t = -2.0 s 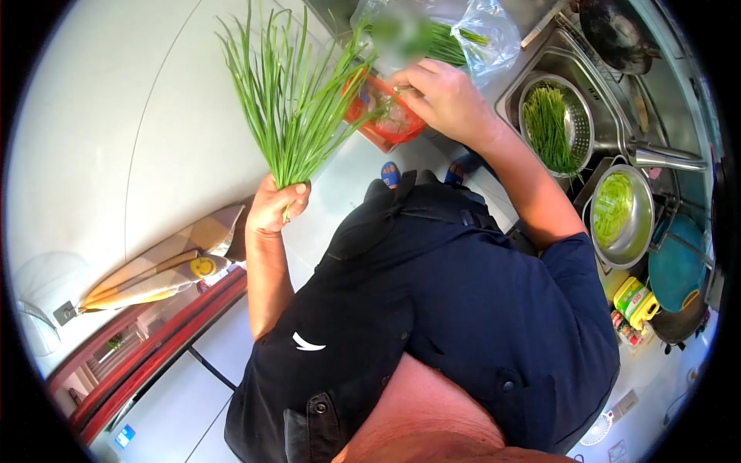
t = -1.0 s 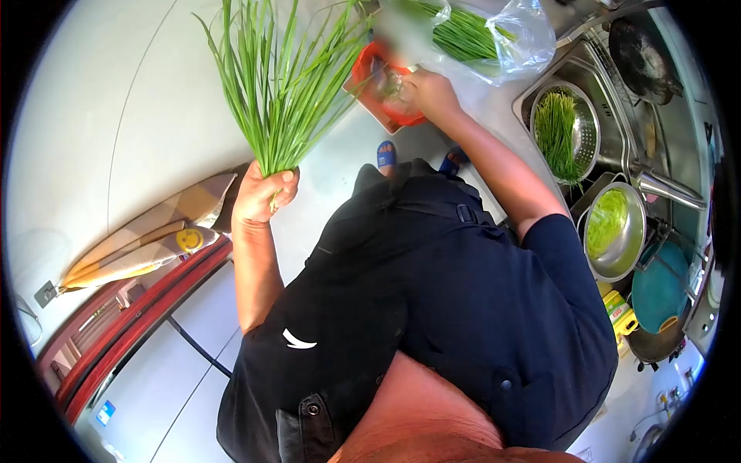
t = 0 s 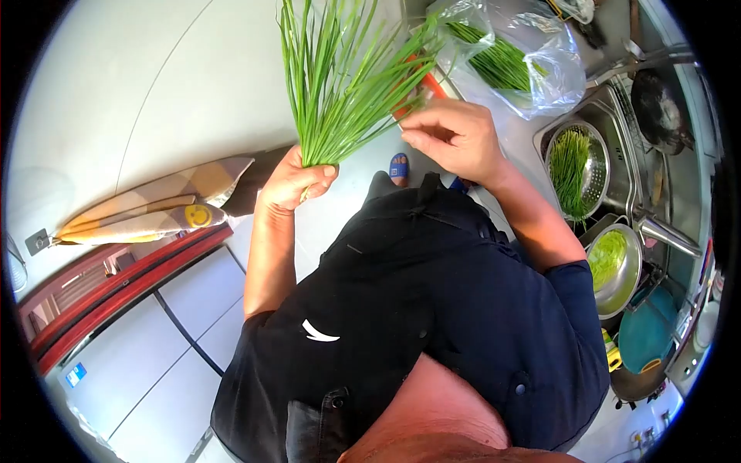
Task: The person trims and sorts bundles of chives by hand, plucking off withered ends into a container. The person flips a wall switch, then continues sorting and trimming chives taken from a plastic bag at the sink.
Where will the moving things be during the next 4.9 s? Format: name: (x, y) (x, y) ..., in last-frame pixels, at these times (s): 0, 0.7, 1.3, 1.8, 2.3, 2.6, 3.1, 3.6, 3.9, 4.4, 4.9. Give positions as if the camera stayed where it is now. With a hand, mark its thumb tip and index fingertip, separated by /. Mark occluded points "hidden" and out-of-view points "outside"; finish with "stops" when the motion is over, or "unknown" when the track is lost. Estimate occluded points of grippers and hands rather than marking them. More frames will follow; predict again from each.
bunch of green chives: (333, 95) (386, 91) (389, 87) (386, 86) (386, 88) (388, 90) (388, 87) (391, 86) (396, 82) (387, 87) (322, 110)
left hand: (331, 171)/(329, 166) (371, 170)/(367, 167) (366, 168)/(365, 167) (366, 165)/(365, 166) (364, 170)/(367, 165) (365, 169)/(368, 167) (367, 168)/(373, 160) (371, 167)/(375, 160) (374, 167)/(377, 161) (365, 172)/(368, 164) (319, 181)/(319, 177)
right hand: (410, 132)/(409, 121) (419, 107)/(433, 92) (437, 112)/(427, 92) (434, 109)/(437, 104) (433, 105)/(437, 89) (434, 104)/(432, 89) (423, 113)/(425, 96) (412, 122)/(413, 109) (413, 119)/(418, 115) (420, 105)/(426, 103) (430, 105)/(427, 99)

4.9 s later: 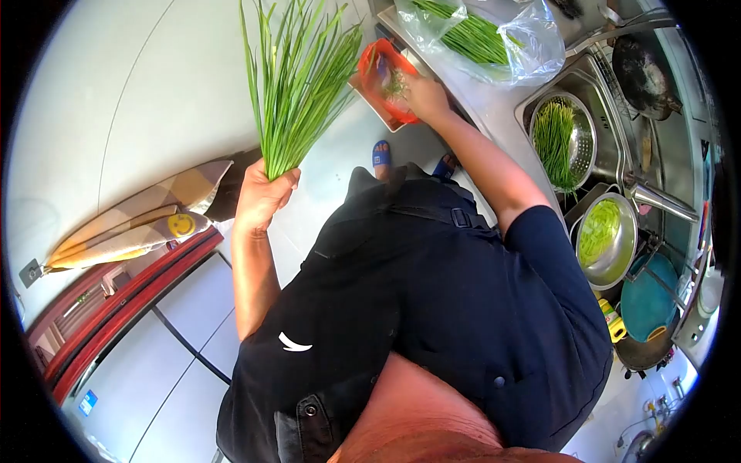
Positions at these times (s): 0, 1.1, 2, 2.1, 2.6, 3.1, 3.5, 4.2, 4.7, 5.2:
bunch of green chives: (292, 102) (344, 107) (342, 104) (336, 104) (324, 106) (335, 108) (336, 107) (330, 108) (268, 121) (268, 120)
left hand: (295, 175)/(295, 171) (329, 168)/(330, 165) (328, 168)/(328, 165) (324, 169)/(322, 166) (312, 176)/(311, 173) (318, 177)/(317, 174) (319, 177)/(321, 171) (314, 174)/(315, 169) (278, 194)/(276, 193) (277, 196)/(278, 187)
right hand: (404, 87)/(402, 81) (376, 88)/(376, 76) (365, 69)/(370, 65) (378, 55)/(379, 52) (356, 40)/(349, 29) (352, 55)/(354, 44) (350, 63)/(354, 57) (363, 46)/(367, 42) (395, 82)/(399, 81) (390, 80)/(391, 78)

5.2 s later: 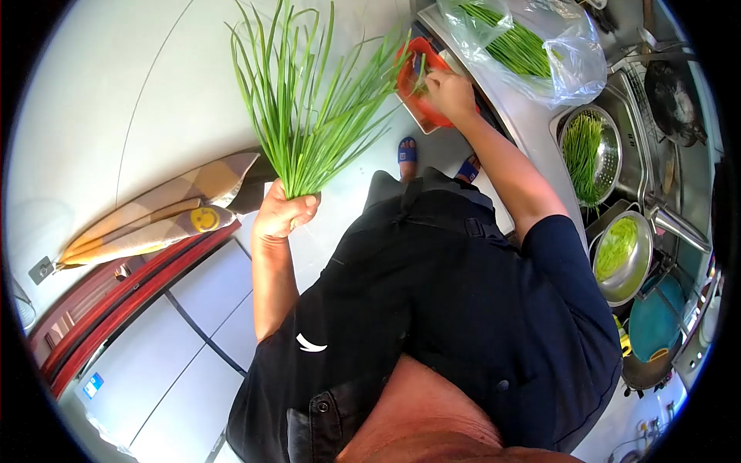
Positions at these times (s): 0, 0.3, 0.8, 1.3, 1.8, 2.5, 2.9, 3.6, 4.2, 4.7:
bunch of green chives: (306, 119) (325, 113) (359, 101) (376, 96) (380, 93) (382, 90) (382, 87) (388, 87) (388, 87) (380, 81)
left hand: (313, 200)/(314, 190) (324, 193)/(325, 186) (350, 188)/(353, 176) (363, 186)/(363, 176) (369, 182)/(366, 181) (371, 177)/(369, 175) (371, 176)/(370, 171) (372, 177)/(376, 170) (370, 176)/(375, 168) (372, 166)/(372, 162)
right hand: (429, 82)/(430, 80) (455, 76)/(455, 74) (416, 169)/(414, 155) (428, 129)/(428, 105) (424, 120)/(430, 101) (431, 106)/(431, 105) (420, 113)/(425, 105) (416, 109)/(428, 96) (422, 104)/(430, 98) (427, 101)/(436, 90)

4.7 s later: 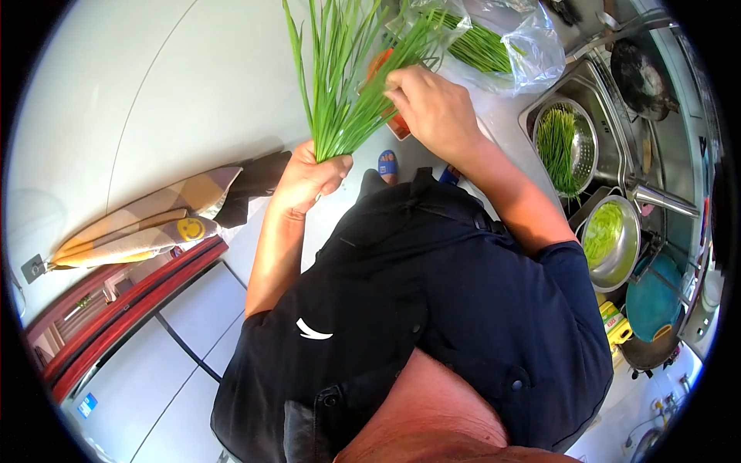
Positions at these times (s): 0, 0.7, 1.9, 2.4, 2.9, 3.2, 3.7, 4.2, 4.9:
bunch of green chives: (347, 83) (280, 93) (599, 166) (593, 140) (580, 139) (586, 176) (568, 148) (559, 144) (565, 116)
left hand: (345, 162)/(343, 158) (298, 167)/(294, 168) (553, 163)/(571, 144) (564, 155)/(584, 133) (563, 126)/(571, 120) (572, 147)/(576, 143) (561, 154)/(575, 125) (474, 140)/(476, 114) (448, 73)/(446, 58)
right hand: (388, 95)/(396, 84) (423, 103)/(426, 105) (586, 154)/(580, 141) (591, 139)/(582, 128) (569, 180)/(583, 158) (569, 161)/(587, 136) (574, 142)/(580, 143) (559, 139)/(576, 133) (498, 56)/(501, 52)

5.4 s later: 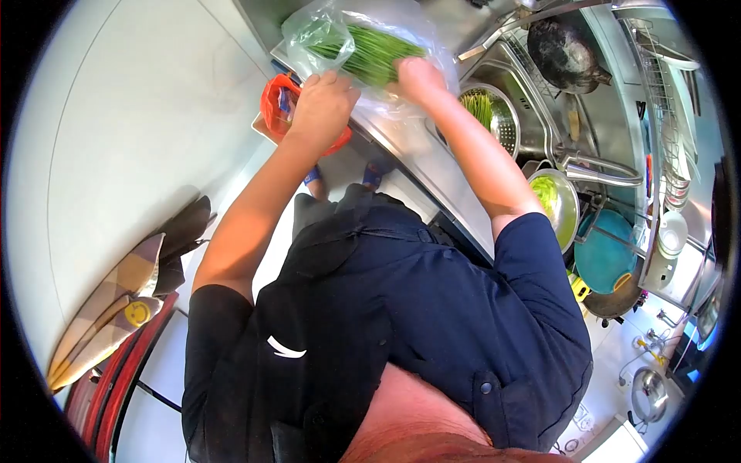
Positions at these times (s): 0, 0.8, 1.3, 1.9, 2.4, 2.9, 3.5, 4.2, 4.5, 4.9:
bunch of green chives: (376, 53) (374, 47) (368, 47) (365, 47) (367, 47) (369, 46) (370, 32) (404, 41) (560, 94) (475, 63)
clear plastic bag of chives: (368, 56) (368, 54) (373, 54) (370, 54) (371, 50) (373, 48) (373, 45) (373, 40) (398, 59) (398, 59)
left hand: (341, 107)/(356, 88) (343, 108)/(343, 109) (353, 111)/(352, 110) (350, 110)/(350, 105) (352, 105)/(364, 94) (353, 101)/(364, 93) (355, 103)/(363, 98) (357, 95)/(361, 92) (363, 98)/(378, 72) (432, 111)/(435, 99)
right hand: (391, 89)/(401, 77) (396, 61)/(406, 47) (390, 72)/(391, 42) (393, 63)/(397, 49) (389, 59)/(395, 45) (393, 64)/(394, 38) (389, 43)/(393, 29) (426, 74)/(407, 81) (510, 121)/(492, 124) (432, 126)/(430, 101)

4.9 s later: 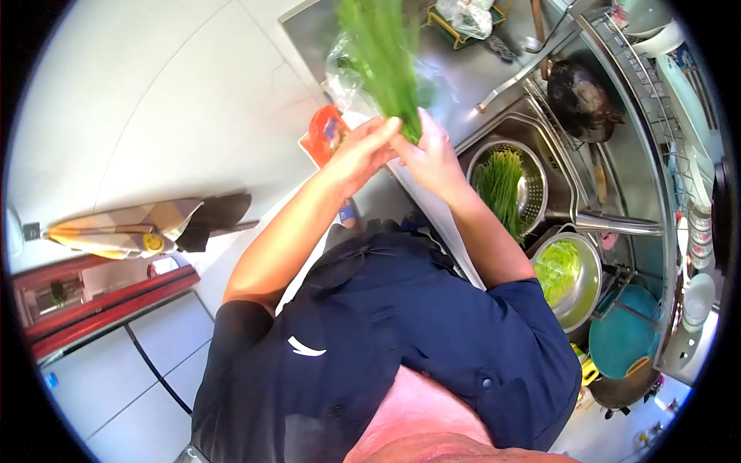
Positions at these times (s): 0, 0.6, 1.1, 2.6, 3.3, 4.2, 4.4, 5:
bunch of green chives: (387, 64) (309, 85) (346, 80) (308, 105) (320, 112) (330, 127) (329, 126) (321, 126)
left hand: (390, 116)/(409, 116) (343, 87)/(354, 93) (391, 134)/(389, 102) (303, 159)/(310, 151) (306, 168)/(306, 167) (312, 177)/(314, 175) (311, 177)/(313, 175) (309, 173)/(308, 170)
right hand: (394, 131)/(398, 114) (442, 139)/(420, 119) (425, 138)/(393, 119) (348, 126)/(345, 116) (372, 78)/(372, 68) (345, 92)/(342, 82) (346, 86)/(341, 75) (341, 92)/(334, 84)

